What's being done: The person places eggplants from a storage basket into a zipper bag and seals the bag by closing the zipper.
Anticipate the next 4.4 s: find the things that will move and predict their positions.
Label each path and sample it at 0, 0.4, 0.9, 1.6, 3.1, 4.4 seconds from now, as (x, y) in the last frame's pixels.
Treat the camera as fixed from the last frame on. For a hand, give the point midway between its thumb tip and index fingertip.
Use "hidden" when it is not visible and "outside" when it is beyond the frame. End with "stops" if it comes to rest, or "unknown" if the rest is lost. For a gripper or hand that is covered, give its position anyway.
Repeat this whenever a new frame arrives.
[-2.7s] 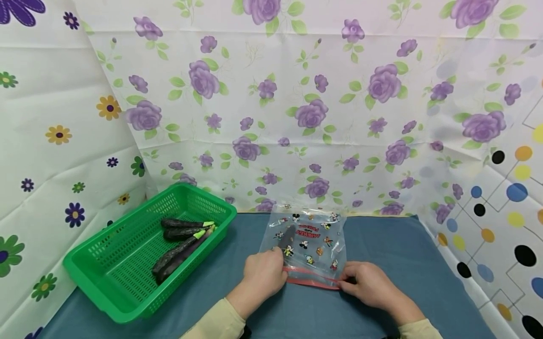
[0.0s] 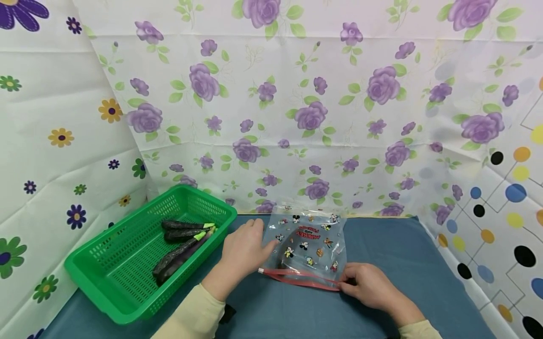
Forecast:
left hand: (267, 236) (259, 226) (246, 219) (231, 210) (204, 216) (192, 225)

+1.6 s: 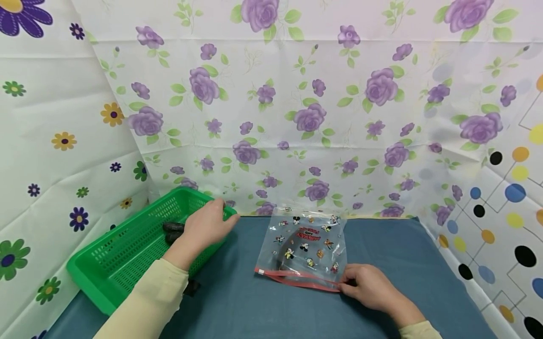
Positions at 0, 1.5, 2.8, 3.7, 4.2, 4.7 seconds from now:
left hand: (231, 211) (205, 217) (192, 227) unknown

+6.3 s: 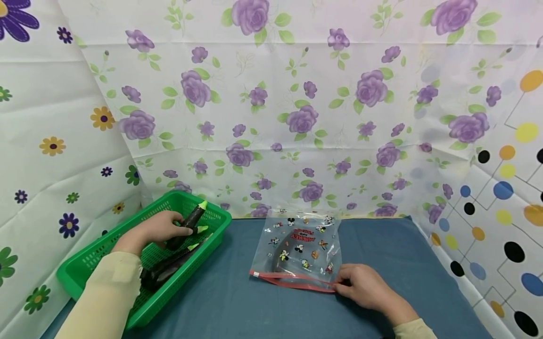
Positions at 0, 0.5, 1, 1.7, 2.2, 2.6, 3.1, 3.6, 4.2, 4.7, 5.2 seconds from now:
dark purple eggplant with green stem: (187, 227) (192, 223) (197, 219) (208, 218) (214, 220) (220, 221) (227, 225) (232, 229) (238, 234) (241, 237) (244, 239)
left hand: (188, 225) (195, 224) (200, 222) (211, 223) (215, 222) (220, 224) (227, 229) (232, 232) (237, 239) (240, 242) (242, 246)

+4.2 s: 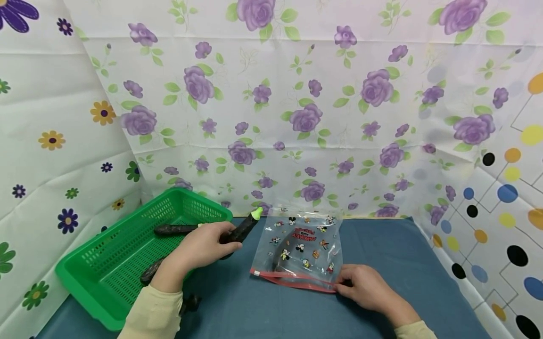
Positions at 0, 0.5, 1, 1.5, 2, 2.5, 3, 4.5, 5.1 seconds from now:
dark purple eggplant with green stem: (239, 233) (242, 236) (245, 238) (250, 241) (257, 245) (261, 247) (269, 254) (284, 281) (286, 286)
left hand: (238, 238) (241, 241) (244, 245) (249, 247) (254, 250) (258, 252) (266, 260) (281, 285) (283, 290)

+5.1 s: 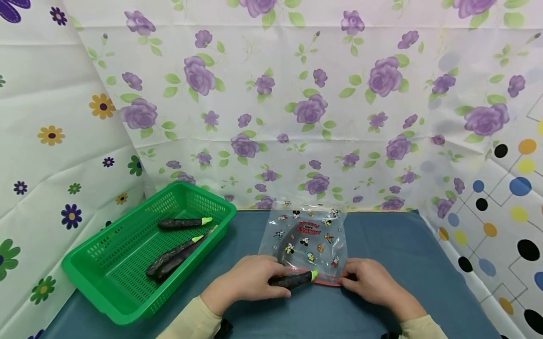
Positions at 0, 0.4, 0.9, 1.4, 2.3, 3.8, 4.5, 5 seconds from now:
dark purple eggplant with green stem: (291, 281) (290, 282) (288, 280) (286, 278) (284, 277) (284, 275) stops
left hand: (288, 285) (286, 288) (283, 288) (280, 286) (276, 284) (274, 283) (277, 277) (278, 276)

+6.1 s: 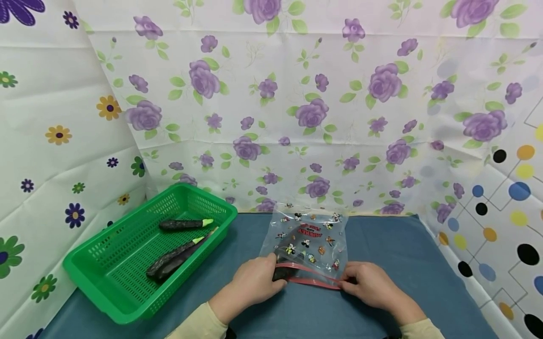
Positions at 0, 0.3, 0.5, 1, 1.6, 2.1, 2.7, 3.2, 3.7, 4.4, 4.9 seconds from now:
dark purple eggplant with green stem: (286, 270) (286, 269) (286, 270) (287, 270) (287, 270) (288, 267) (290, 263) (293, 259) (295, 256) (299, 254) (300, 253)
left hand: (278, 273) (276, 272) (276, 271) (276, 273) (273, 276) (277, 275) (280, 272) (282, 269) (283, 260) stops

